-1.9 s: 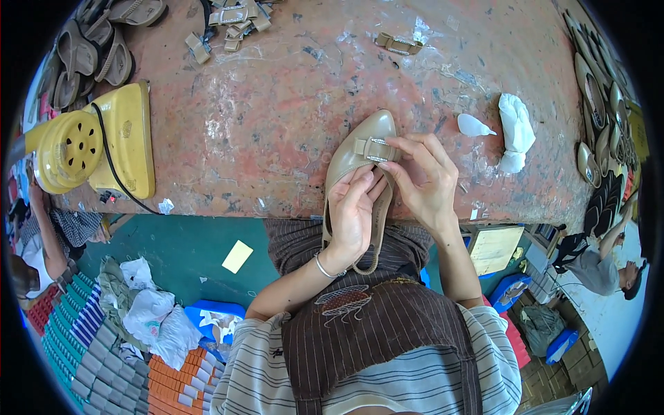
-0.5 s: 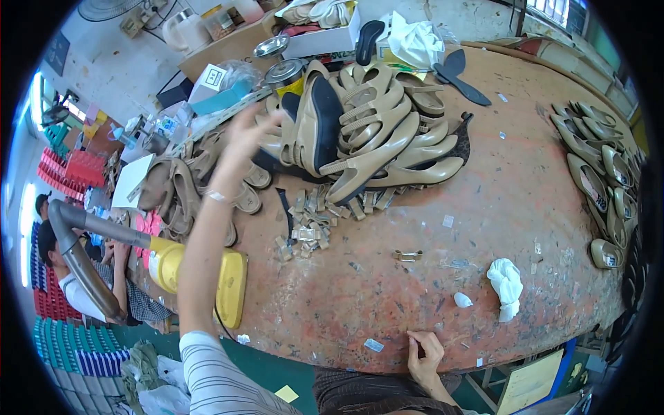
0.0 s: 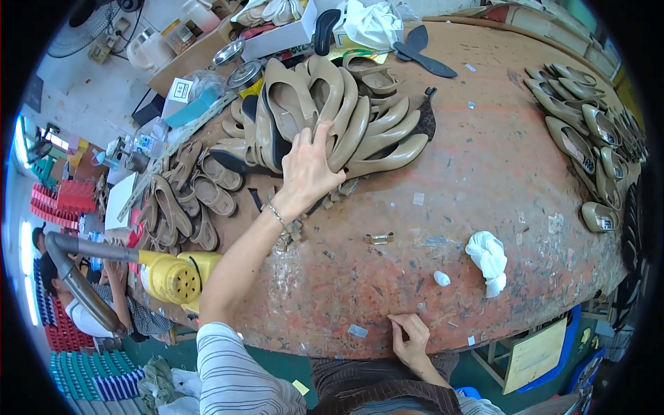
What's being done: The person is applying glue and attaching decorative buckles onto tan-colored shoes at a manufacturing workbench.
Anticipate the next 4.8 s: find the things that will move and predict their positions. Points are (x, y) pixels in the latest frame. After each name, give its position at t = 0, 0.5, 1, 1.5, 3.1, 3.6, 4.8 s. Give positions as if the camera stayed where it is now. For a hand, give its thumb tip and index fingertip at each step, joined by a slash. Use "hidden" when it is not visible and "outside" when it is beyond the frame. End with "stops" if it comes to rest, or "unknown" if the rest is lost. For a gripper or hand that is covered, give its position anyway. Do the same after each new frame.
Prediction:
tan slingback shoe: (288, 99) (231, 275) (235, 266) (186, 286) (359, 319) stops
tan slingback shoe: (324, 95) (252, 277) (254, 286) stops
tan slingback shoe: (344, 107) (267, 284) (273, 295) stops
tan slingback shoe: (351, 133) (279, 315) (280, 325) stops
small white glue bottle: (442, 278) (442, 278) (442, 278) (442, 278) (382, 311) (387, 310) (434, 262)
left hand: (338, 169)/(329, 122) (269, 346)/(255, 307) (223, 282)/(215, 274) (192, 313)/(193, 310) (357, 317)/(368, 315) (356, 316)/(369, 313) (356, 317)/(363, 324)
right hand: (396, 323)/(393, 317) (398, 316)/(394, 309) (398, 312)/(395, 307) (399, 311)/(395, 307) (388, 319)/(391, 306) (394, 317)/(396, 306) (395, 256)/(390, 242)

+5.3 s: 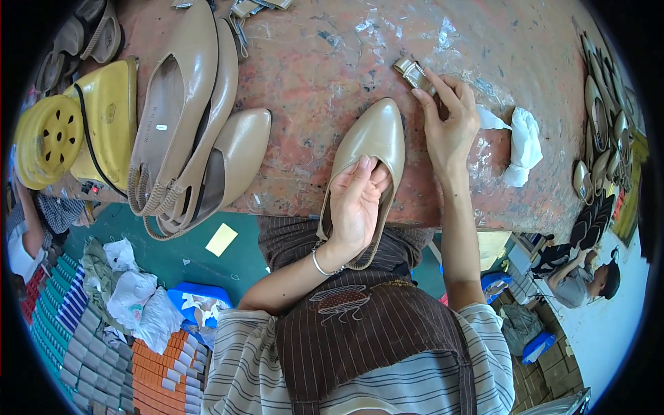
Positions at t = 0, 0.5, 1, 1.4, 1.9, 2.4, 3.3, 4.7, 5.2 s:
tan slingback shoe: (364, 171) (364, 172) (358, 172) (392, 222) hidden hidden hidden hidden hidden
tan slingback shoe: (174, 104) (174, 104) (174, 104) (174, 104) (174, 104) (92, 70) (358, 178) stops
small white glue bottle: (490, 119) (490, 119) (490, 119) (490, 119) (490, 119) (486, 119) (416, 173) (416, 172) (484, 132)
tan bow buckle: (414, 75) (383, 143) (372, 141) (411, 215) hidden hidden hidden hidden hidden
left hand: (362, 157)/(372, 175) (363, 158)/(380, 147) (367, 148)/(382, 147) (401, 206)/(414, 189) unknown
right hand: (421, 96)/(431, 73) (395, 163)/(398, 133) (392, 158)/(390, 129) (435, 159)/(434, 143) (428, 160)/(428, 150) (463, 122)/(485, 111) (407, 180)/(418, 160) (414, 180)/(421, 166) (476, 138)/(490, 122)

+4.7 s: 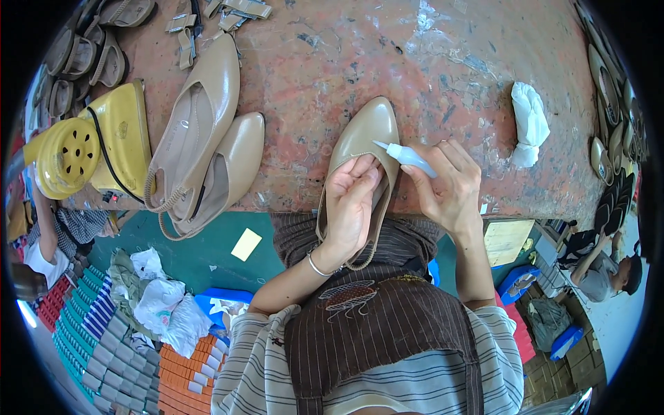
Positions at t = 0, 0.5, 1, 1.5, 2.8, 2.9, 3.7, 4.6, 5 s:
tan slingback shoe: (359, 170) (361, 169) (364, 180) (364, 171) (359, 170) (360, 170) (372, 211) hidden hidden
tan slingback shoe: (194, 122) (194, 122) (194, 122) (194, 122) (194, 122) (194, 122) (194, 122) (196, 118) (322, 148)
small white glue bottle: (409, 157) (481, 110) (475, 111) (475, 111) (475, 111) (475, 111) (475, 111) (475, 111) (477, 117)
tan bow buckle: hidden hidden hidden (387, 55) (370, 142) (371, 142) (384, 221) hidden hidden
left hand: (374, 171)/(374, 145) (375, 170)/(376, 151) (377, 169)/(380, 152) (374, 166)/(380, 148) (365, 143)/(373, 137) (364, 143)/(372, 137) (379, 226)/(393, 199) (161, 128)/(163, 120) (272, 170)/(274, 170)
right hand: (411, 166)/(416, 151) (475, 117)/(487, 99) (304, 51)/(293, 22) (406, 71)/(396, 56) (387, 144)/(395, 145) (386, 144)/(394, 145) (422, 145)/(416, 141) (471, 141)/(501, 128) (462, 118)/(476, 107)

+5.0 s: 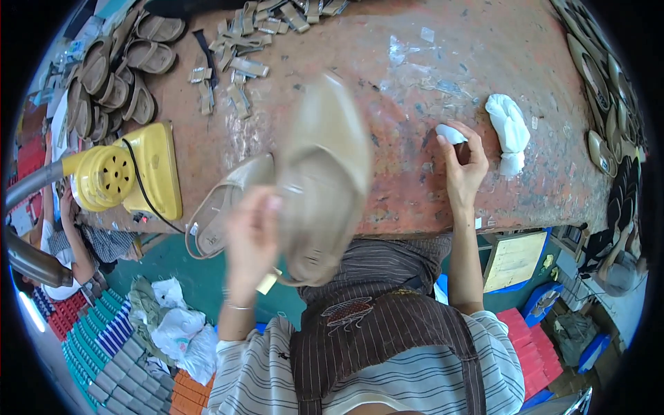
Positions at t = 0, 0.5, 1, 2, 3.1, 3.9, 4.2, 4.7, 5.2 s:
tan slingback shoe: (322, 182) (352, 197) (353, 197) (356, 198) (364, 215) (362, 198) stops
small white glue bottle: (450, 134) (394, 179) (380, 178) (388, 176) (450, 141) stops
tan bow buckle: (240, 101) (240, 101) (240, 101) (240, 101) hidden (355, 167) (351, 169) (348, 169) (354, 169)
left hand: (272, 199)/(275, 200) (364, 214)/(360, 190) (358, 196)/(357, 176) (358, 196)/(356, 175) (369, 193)/(372, 171) (362, 191)/(359, 167) (360, 192)/(358, 168) (353, 186)/(360, 174) (351, 175)/(360, 168)
right hand: (440, 138)/(451, 125) (390, 188)/(392, 166) (380, 187)/(385, 169) (390, 185)/(395, 170) (242, 109)/(246, 98) (363, 160)/(362, 154) (360, 164)/(358, 154) (355, 163)/(371, 147) (408, 172)/(412, 161)

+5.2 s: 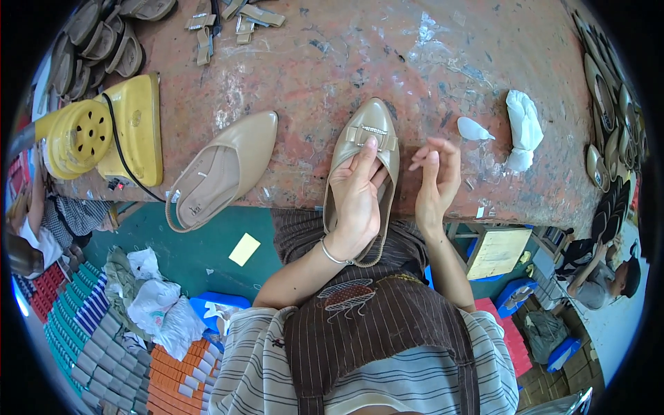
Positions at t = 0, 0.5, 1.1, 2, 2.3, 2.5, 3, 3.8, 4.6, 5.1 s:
tan slingback shoe: (363, 171) (345, 197) (72, 62) stops
tan slingback shoe: (222, 169) (222, 169) (222, 169) (354, 167) (353, 165) (355, 163) (354, 164) (355, 165) (355, 172) (355, 166)
small white glue bottle: (473, 130) (473, 130) (473, 130) (443, 145) (403, 157) (397, 154) (396, 151) (435, 142) (467, 118) (467, 118)
tan bow buckle: (371, 139) (355, 185) hidden hidden hidden hidden hidden hidden hidden hidden
left hand: (367, 145)/(375, 139) (324, 183)/(344, 156) (169, 110)/(152, 80) (366, 189)/(361, 162) (357, 165)/(358, 152) (366, 165)/(364, 152) (366, 165)/(366, 150) (363, 168)/(364, 146) (370, 165)/(365, 161) (364, 163)/(364, 155)
right hand: (424, 151)/(429, 140) (426, 155)/(427, 141) (417, 156)/(416, 147) (430, 148)/(438, 136) (396, 168)/(404, 148) (395, 166)/(403, 148) (396, 161)/(404, 147) (428, 149)/(431, 140) outside outside

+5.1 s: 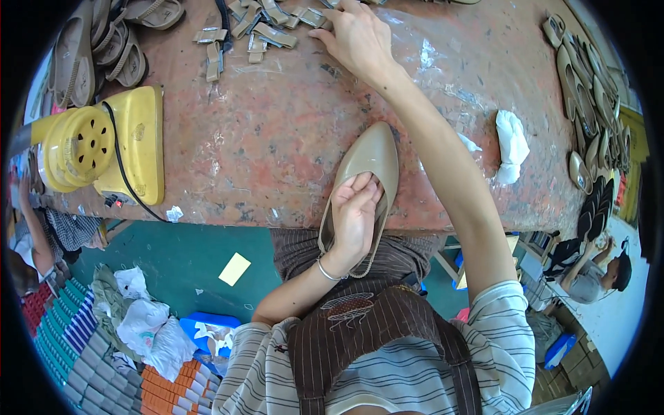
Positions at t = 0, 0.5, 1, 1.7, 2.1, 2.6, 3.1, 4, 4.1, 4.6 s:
tan slingback shoe: (362, 189) (360, 193) (363, 187) (364, 189) (371, 195) (369, 167) hidden hidden hidden hidden
tan bow buckle: hidden (385, 130) (375, 162) (369, 165) (372, 177) hidden hidden hidden hidden hidden
nested pair of tan shoes with black soles: outside outside outside outside outside outside outside outside outside (288, 130)
left hand: (370, 185)/(370, 177) (365, 187)/(368, 173) (368, 184)/(372, 169) (366, 166)/(372, 162) (365, 177)/(371, 164) (309, 193)/(315, 155) unknown
right hand: (323, 24)/(330, 12) (398, 149)/(403, 123) (384, 179)/(390, 153) (385, 183)/(391, 157) (412, 186)/(423, 166) (407, 186)/(414, 170) (400, 189)/(402, 178) (400, 199)/(398, 188) (400, 198)/(398, 188) (404, 184)/(402, 177)

